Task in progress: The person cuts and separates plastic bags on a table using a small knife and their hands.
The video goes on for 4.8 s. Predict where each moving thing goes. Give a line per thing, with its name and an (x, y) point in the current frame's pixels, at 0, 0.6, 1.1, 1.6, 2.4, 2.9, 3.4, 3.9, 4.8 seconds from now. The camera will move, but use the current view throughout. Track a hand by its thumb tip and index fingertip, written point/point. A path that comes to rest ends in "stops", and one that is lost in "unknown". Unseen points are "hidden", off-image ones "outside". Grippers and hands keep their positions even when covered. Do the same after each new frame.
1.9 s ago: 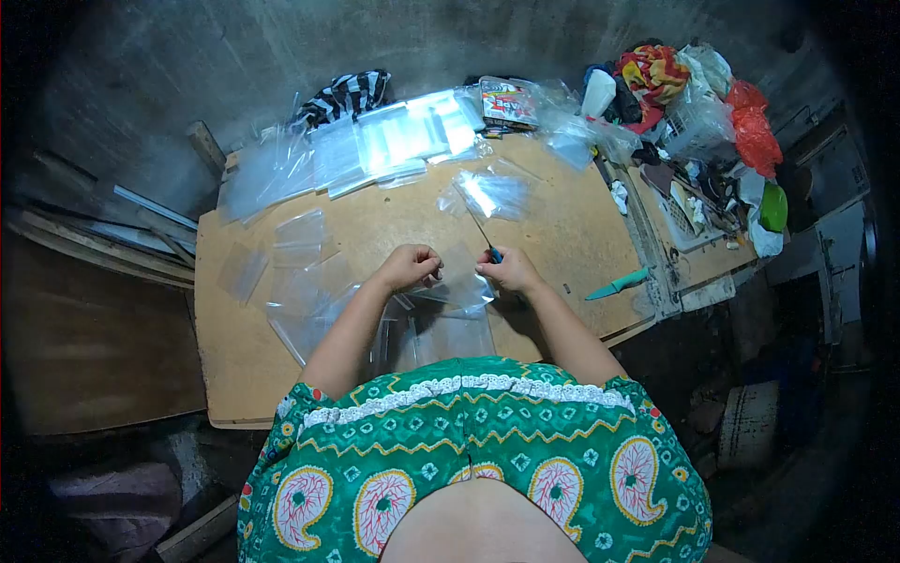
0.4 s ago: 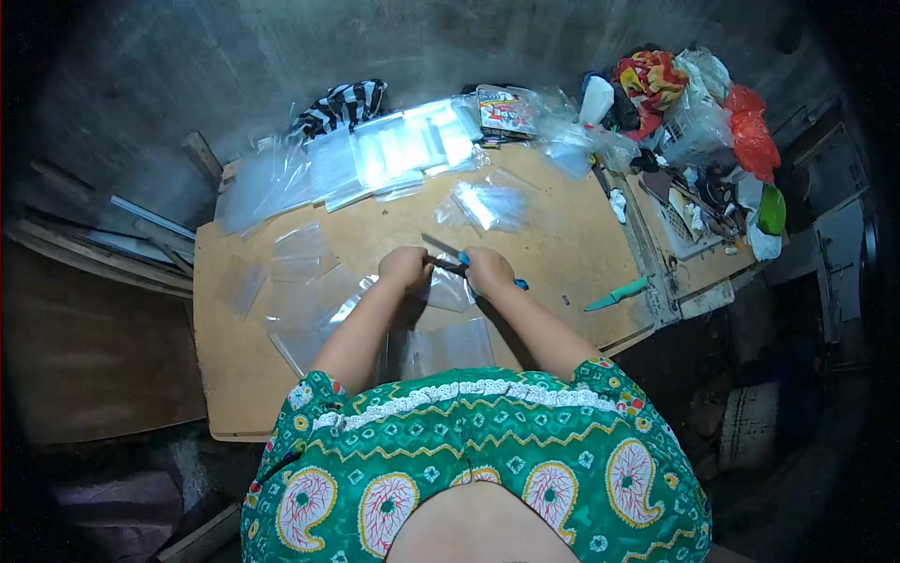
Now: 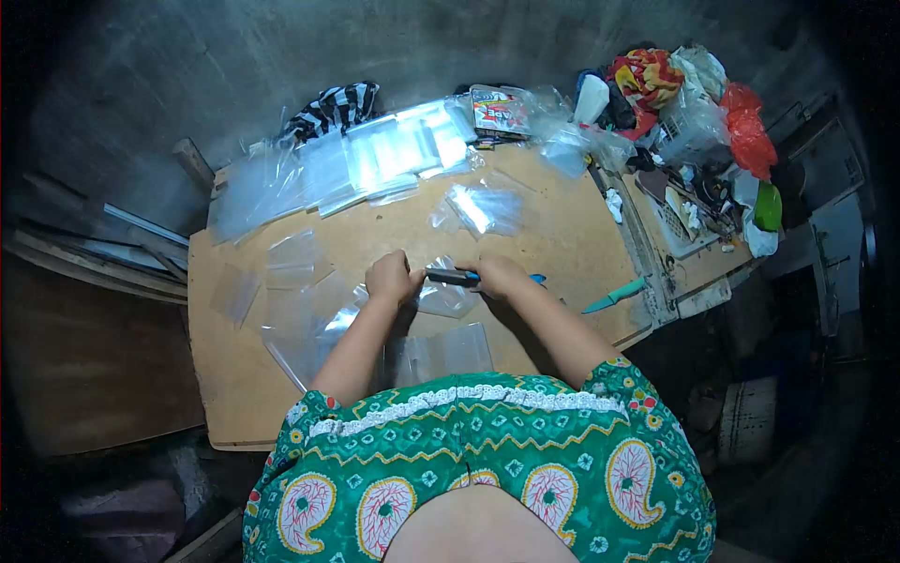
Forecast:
blue utility knife: (475, 279) (488, 285) (513, 344) (495, 314) (481, 254) (468, 264) (475, 265) (491, 280) (478, 262)
long clear plastic strip: (401, 312) (390, 321) (393, 319) (390, 317) (375, 322) (382, 326) (386, 334) (390, 341) (394, 340)
small clear plastic bag: hidden hidden hidden hidden (470, 234) (487, 213) hidden hidden hidden
left hand: (421, 274)/(404, 272) (461, 308)/(459, 284) (457, 304)/(464, 279) (458, 308)/(465, 279) (422, 300)/(403, 275) (421, 285)/(416, 276) (412, 297)/(413, 290) (418, 302)/(417, 299) (431, 309)/(434, 302)
right hand: (479, 284)/(461, 265) (486, 303)/(479, 267) (518, 353)/(517, 337) (500, 322)/(499, 311) (473, 265)/(483, 257) (450, 277)/(448, 272) (458, 282)/(458, 281) (478, 299)/(471, 294) (460, 274)/(464, 277)

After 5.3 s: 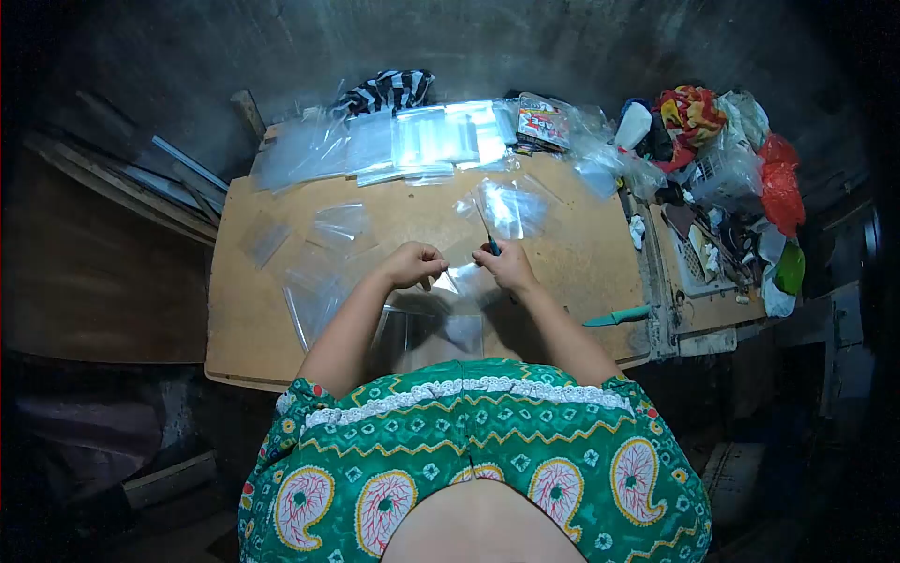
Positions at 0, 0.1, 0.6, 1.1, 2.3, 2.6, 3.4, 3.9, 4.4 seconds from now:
blue utility knife: (494, 249) (490, 249) (469, 251) (474, 255) (481, 291) (492, 279) (507, 219) (480, 264) (478, 256)
long clear plastic strip: (401, 303) (401, 300) (398, 289) (392, 284) (393, 290) (389, 287) stops
left hand: (447, 265)/(443, 273) (446, 263)/(439, 271) (433, 258)/(425, 252) (442, 257)/(437, 247) (459, 284)/(466, 256) (458, 285)/(464, 256) (418, 267)/(403, 261) (418, 256)/(422, 251) (419, 253)/(421, 251)
right hand: (474, 253)/(477, 256) (472, 253)/(475, 256) (472, 258)/(471, 251) (476, 265)/(460, 238) (486, 300)/(488, 291) (493, 283)/(496, 274) (498, 226)/(511, 221) (458, 258)/(460, 272) (457, 260)/(459, 260)

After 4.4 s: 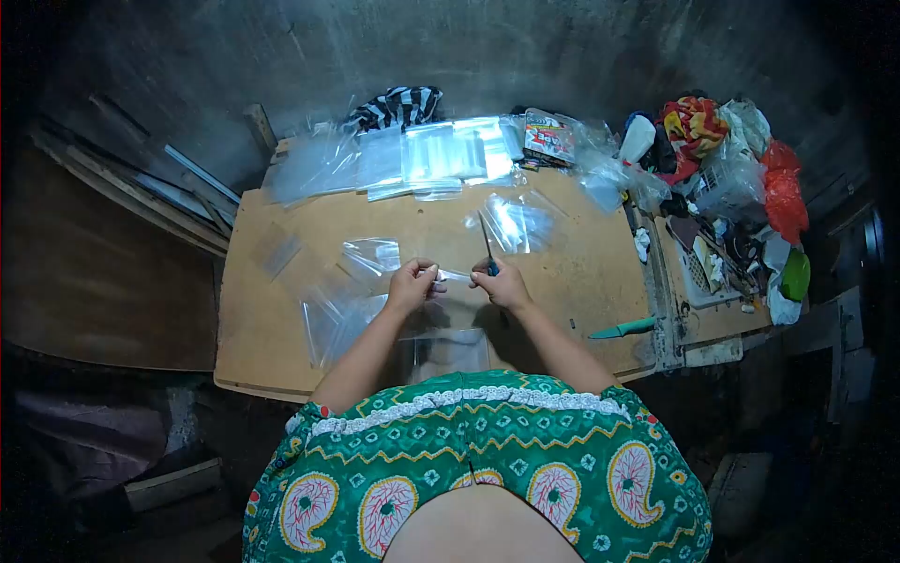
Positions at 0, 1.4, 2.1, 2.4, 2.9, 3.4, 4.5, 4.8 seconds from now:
blue utility knife: (492, 269) (500, 264) (498, 265) (494, 267) (477, 269) (482, 268) (494, 304) (501, 299)
left hand: (434, 267)/(435, 265) (447, 300)/(456, 290) (453, 280)/(449, 287) (452, 279)/(446, 287) (440, 274)/(426, 272) (449, 277)/(448, 270) (469, 297)/(471, 268) (468, 299)/(469, 268)
right hand: (472, 274)/(473, 274) (481, 270)/(485, 275) (479, 272)/(483, 275) (477, 275)/(481, 276) (481, 274)/(480, 270) (485, 283)/(465, 253) (499, 314)/(499, 302) (504, 306)/(505, 296)

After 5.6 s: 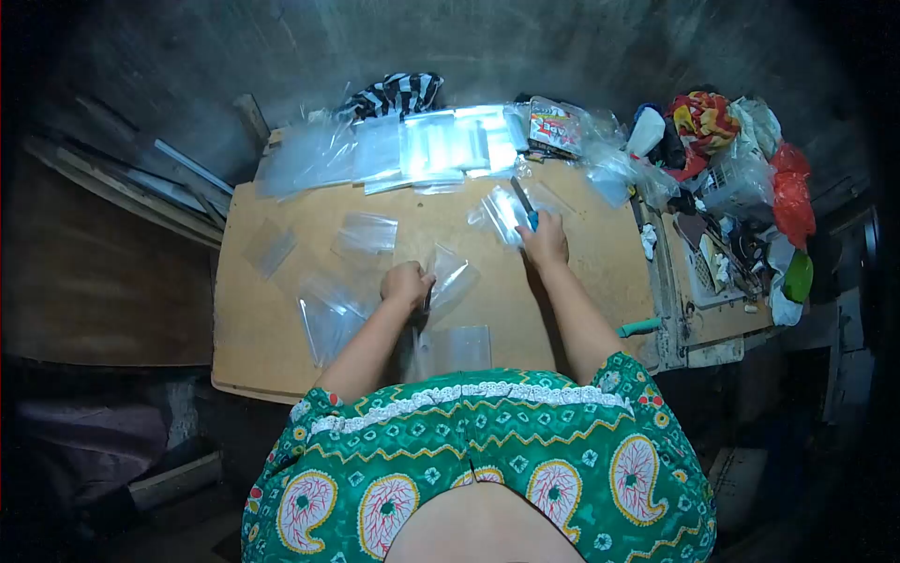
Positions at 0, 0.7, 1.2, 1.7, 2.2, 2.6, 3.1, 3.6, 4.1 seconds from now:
blue utility knife: (533, 220) (494, 261) (482, 272) (496, 282) (578, 298) (539, 324) (430, 327) (453, 313) (423, 300)
long clear plastic strip: (394, 304) (407, 295) (408, 302) (410, 324) (401, 305) (359, 305) (350, 320) (358, 306) (344, 312)
left hand: (432, 283)/(418, 278) (432, 247)/(429, 247) (455, 284)/(459, 263) (419, 304)/(411, 285) (388, 350)/(389, 344) (294, 266)/(281, 259) (361, 308)/(373, 304) (370, 340)/(386, 308) (396, 339)/(409, 293)
right hand: (522, 227)/(534, 222) (474, 263)/(479, 262) (459, 275)/(466, 266) (469, 289)/(476, 287) (558, 284)/(560, 283) (506, 324)/(511, 328) (406, 330)/(409, 321) (426, 311)/(429, 308) (400, 313)/(404, 309)

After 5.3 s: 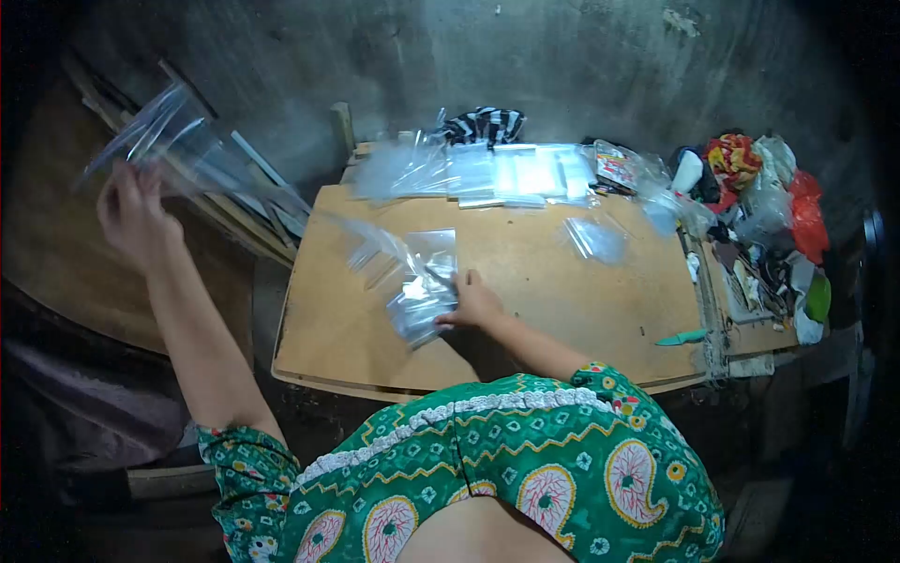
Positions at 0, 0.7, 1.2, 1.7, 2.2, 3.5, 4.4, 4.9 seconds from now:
blue utility knife: (453, 286) (587, 268) (598, 289) (579, 291) (589, 316) (590, 290) (552, 285) (555, 303)
long clear plastic strip: (387, 249) (456, 260) (474, 300) (483, 310) (484, 306) (477, 292) (467, 290) (457, 289)
left hand: (125, 166)/(122, 170) (189, 201)/(189, 205) (462, 227)/(460, 229) (510, 263)/(518, 257) (524, 282)/(526, 274) (542, 284)/(538, 288) (524, 280)/(514, 274) (517, 277)/(511, 263)
right hand: (441, 317)/(460, 277) (587, 289)/(578, 282) (574, 287)/(574, 284) (559, 285)/(557, 279) (572, 315)/(563, 309) (569, 286)/(571, 292) (550, 290)/(557, 286) (549, 313)/(552, 285)

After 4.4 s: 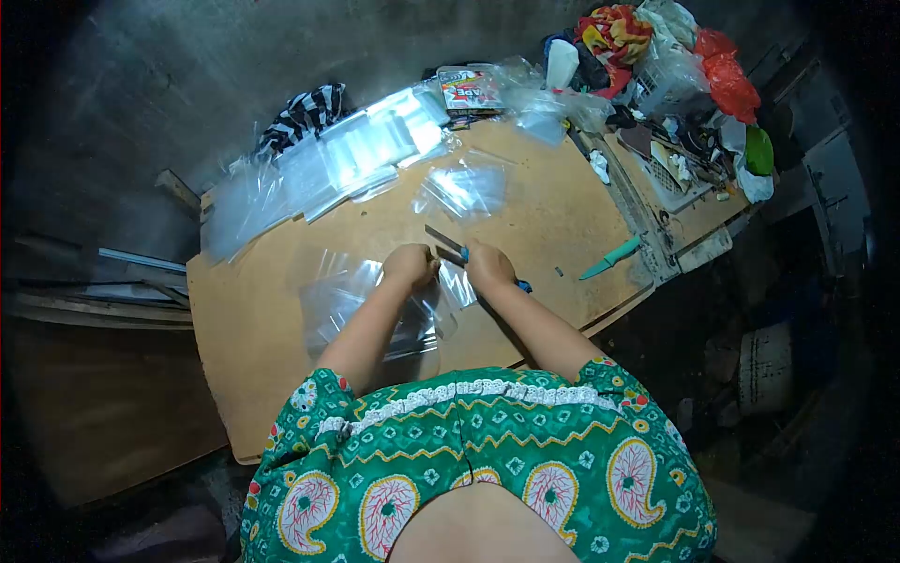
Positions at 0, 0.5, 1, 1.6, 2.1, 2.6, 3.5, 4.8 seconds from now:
blue utility knife: (468, 256) (480, 272) (483, 278) (495, 312) (483, 269) (477, 224) (477, 260) (470, 251)
long clear plastic strip: (387, 303) (376, 309) (364, 305) (362, 302) (363, 303) (365, 303) (379, 303) (382, 315)
left hand: (438, 264)/(425, 263) (429, 266)/(416, 255) (457, 293)/(465, 271) (454, 284)/(459, 256) (456, 288)/(455, 253) (418, 272)/(395, 255) (408, 258)/(412, 257) (422, 279)/(424, 277)
right hand: (469, 261)/(474, 254) (479, 286)/(468, 256) (483, 291)/(484, 262) (500, 319)/(499, 305) (483, 270)/(487, 262) (469, 233)/(479, 221) (455, 266)/(457, 265) (449, 263)/(458, 266)

